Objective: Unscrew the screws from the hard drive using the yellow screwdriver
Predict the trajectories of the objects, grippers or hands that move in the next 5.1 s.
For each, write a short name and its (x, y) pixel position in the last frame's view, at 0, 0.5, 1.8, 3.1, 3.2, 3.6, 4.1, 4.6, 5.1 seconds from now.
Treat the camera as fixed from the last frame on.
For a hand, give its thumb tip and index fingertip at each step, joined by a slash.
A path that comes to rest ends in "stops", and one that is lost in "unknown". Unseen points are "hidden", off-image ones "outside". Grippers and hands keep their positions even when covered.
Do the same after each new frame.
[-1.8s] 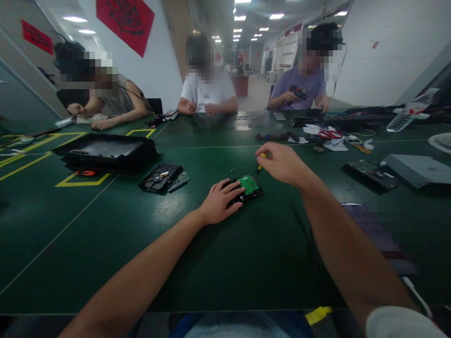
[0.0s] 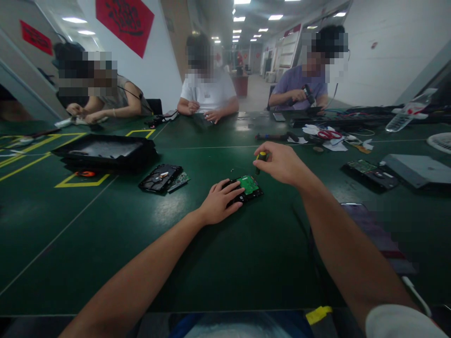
yellow and black screwdriver: (260, 162) (266, 153) (239, 164) (264, 184) (263, 187) (262, 190) stops
left hand: (241, 204)/(246, 189) (235, 202)/(241, 183) (235, 204)/(237, 183) (239, 208)/(242, 186) (239, 207)/(242, 186) (241, 209)/(244, 192) stops
right hand: (257, 161)/(255, 156) (259, 147)/(259, 144) (234, 170)/(233, 168) (258, 183)/(256, 185) (256, 185)/(254, 186) (255, 190)/(253, 192) stops

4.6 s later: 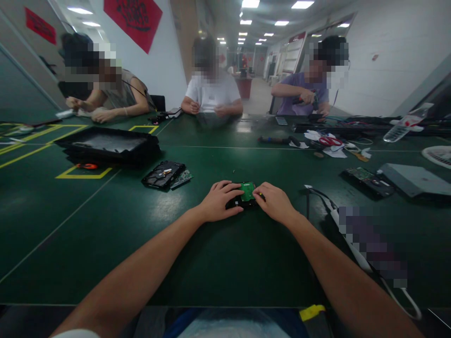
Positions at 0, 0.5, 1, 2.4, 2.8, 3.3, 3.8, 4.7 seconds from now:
yellow and black screwdriver: (261, 195) (263, 194) (268, 185) (276, 173) (273, 173) (273, 173) (270, 173) (270, 170)
right hand: (255, 193)/(254, 195) (258, 193)/(256, 194) (268, 188)/(259, 178) (269, 177)/(282, 161) (266, 177)/(278, 162) (265, 178)/(276, 162) (263, 179)/(273, 161) (265, 174)/(268, 158)

